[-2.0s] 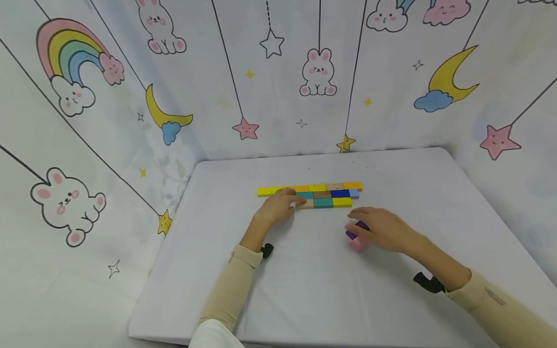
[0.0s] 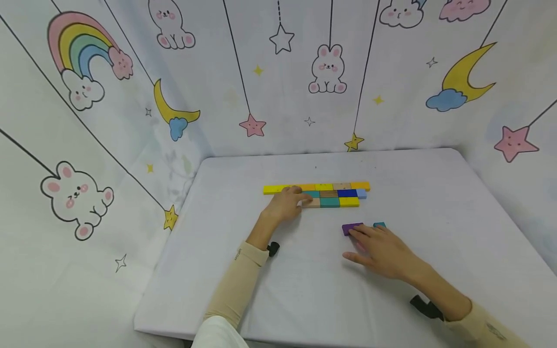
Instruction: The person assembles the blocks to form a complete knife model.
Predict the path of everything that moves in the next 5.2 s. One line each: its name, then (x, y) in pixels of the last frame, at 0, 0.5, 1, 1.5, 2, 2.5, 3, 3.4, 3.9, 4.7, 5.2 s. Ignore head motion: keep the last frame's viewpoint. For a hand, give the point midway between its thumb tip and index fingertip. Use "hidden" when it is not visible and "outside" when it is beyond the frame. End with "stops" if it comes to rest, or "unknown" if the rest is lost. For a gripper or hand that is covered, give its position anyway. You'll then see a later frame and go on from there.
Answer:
purple rectangular block: (352, 229) (348, 228) (343, 227) (329, 223) (321, 219) (316, 216) (312, 213) stops
right hand: (351, 245) (346, 246) (341, 244) (326, 239) (319, 234) (316, 230) (311, 227) unknown

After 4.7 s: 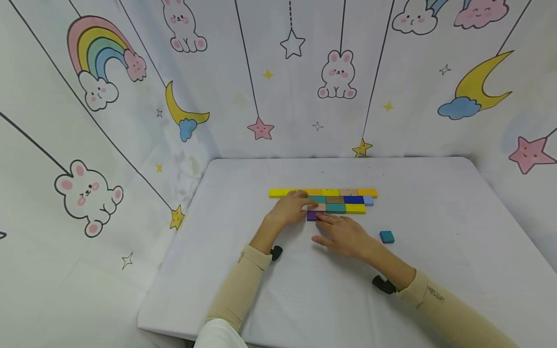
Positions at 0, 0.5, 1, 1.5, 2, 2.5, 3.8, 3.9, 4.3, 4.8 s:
pink rectangular block: hidden hidden hidden hidden hidden (375, 250) (367, 244) (366, 243) (360, 239) (355, 234)
right hand: (317, 231) (316, 231) (322, 234) (345, 240) (369, 243) (390, 248) (374, 260) (372, 259) (364, 256) (359, 253)

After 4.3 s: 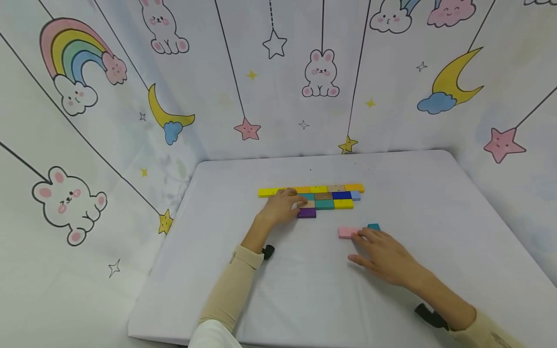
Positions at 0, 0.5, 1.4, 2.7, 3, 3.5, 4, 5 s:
pink rectangular block: (349, 233) (344, 229) (337, 221) (329, 216) (326, 215) stops
right hand: (353, 250) (348, 247) (341, 237) (336, 227) (333, 225) (331, 225) (330, 224) (342, 232)

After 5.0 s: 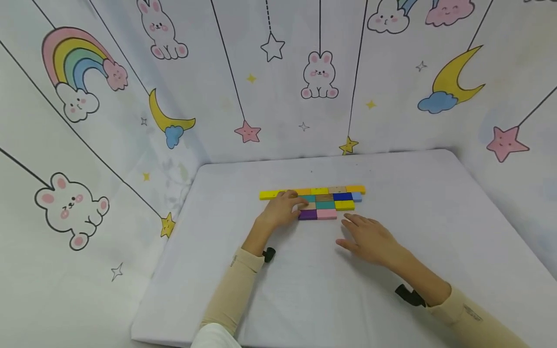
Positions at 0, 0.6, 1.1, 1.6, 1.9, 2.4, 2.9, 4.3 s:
small teal square block: hidden hidden (374, 231) (364, 226) (359, 224) (352, 222) (346, 218) (342, 214)
right hand: (343, 233) (369, 243) (375, 244) (368, 242) (362, 239) (355, 237) (349, 233) (343, 229)

